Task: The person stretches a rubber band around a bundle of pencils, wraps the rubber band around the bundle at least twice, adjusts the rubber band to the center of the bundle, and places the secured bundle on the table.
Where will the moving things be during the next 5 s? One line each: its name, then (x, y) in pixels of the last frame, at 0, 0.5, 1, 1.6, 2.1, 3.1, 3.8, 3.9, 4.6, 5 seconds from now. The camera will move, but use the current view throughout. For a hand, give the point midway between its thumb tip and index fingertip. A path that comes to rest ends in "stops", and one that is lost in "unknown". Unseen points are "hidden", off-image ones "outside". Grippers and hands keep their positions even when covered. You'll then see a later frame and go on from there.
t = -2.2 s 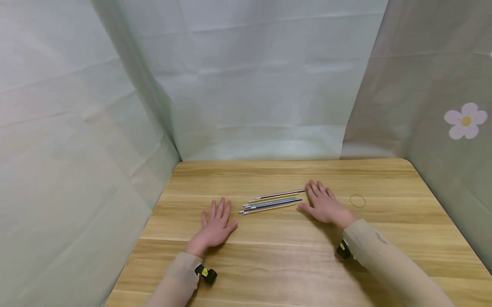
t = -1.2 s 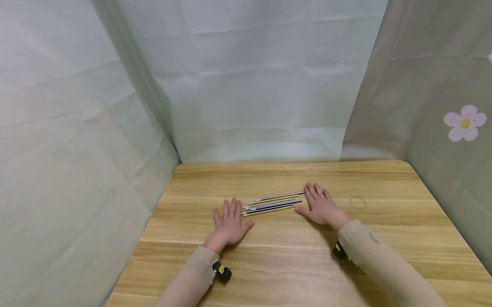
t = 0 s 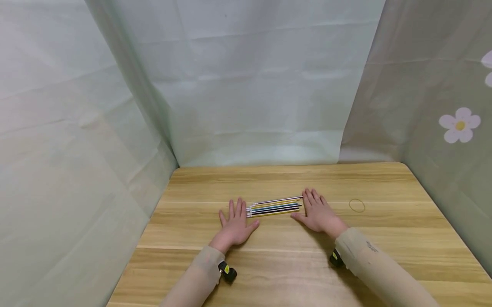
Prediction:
bundle of striped pencils: (274, 206) (275, 207) (276, 207) (276, 207) (277, 208) (277, 209) (278, 207) (277, 207) (278, 211) (279, 215)

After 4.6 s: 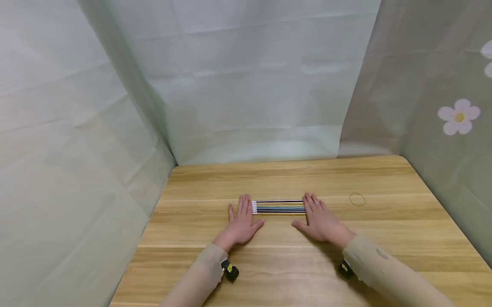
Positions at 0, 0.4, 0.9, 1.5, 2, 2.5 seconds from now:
left hand: (249, 210) (250, 213) (250, 213) (249, 214) (262, 209) (268, 209)
right hand: (291, 210) (291, 214) (291, 210) (294, 209) (284, 204) (277, 210)

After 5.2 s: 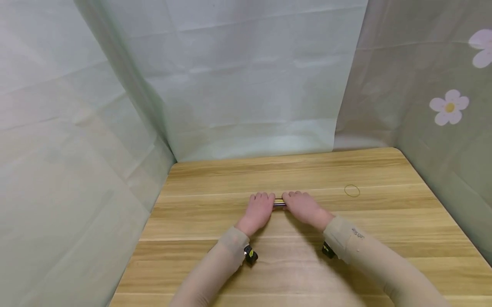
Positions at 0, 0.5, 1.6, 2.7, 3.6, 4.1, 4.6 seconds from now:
bundle of striped pencils: (277, 203) (278, 200) (267, 196) stops
left hand: (264, 204) (269, 201) (255, 196) stops
right hand: (277, 206) (281, 200) (288, 193) (284, 197) stops

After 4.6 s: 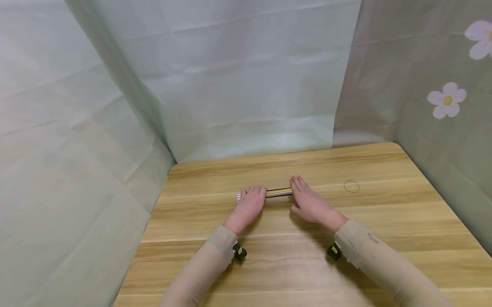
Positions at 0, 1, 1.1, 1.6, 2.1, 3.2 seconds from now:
right hand: (283, 193) (283, 195) (281, 195) (277, 192) (293, 189) (344, 192)

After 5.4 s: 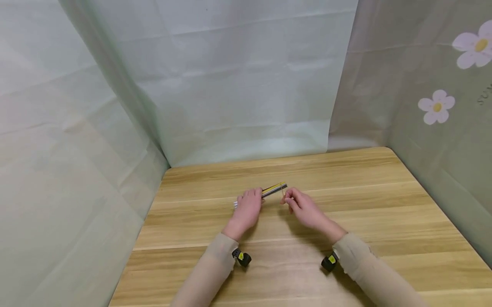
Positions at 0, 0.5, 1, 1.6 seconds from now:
bundle of striped pencils: (261, 194) (267, 191) (245, 185) (255, 184)
thin rubber band: (282, 194) (277, 194) (273, 196) (268, 198)
left hand: (255, 197) (261, 194) (239, 187) (249, 187)
right hand: (278, 200) (269, 207) (276, 225) (269, 194)

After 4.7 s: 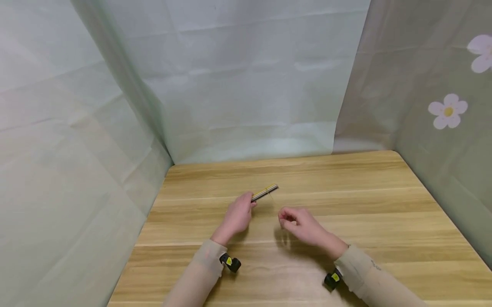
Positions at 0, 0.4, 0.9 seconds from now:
bundle of striped pencils: (253, 198) (255, 194) (262, 192)
thin rubber band: (272, 203) (272, 195) (277, 192)
left hand: (247, 204) (250, 198) (256, 194)
right hand: (272, 223) (276, 206) (279, 200)

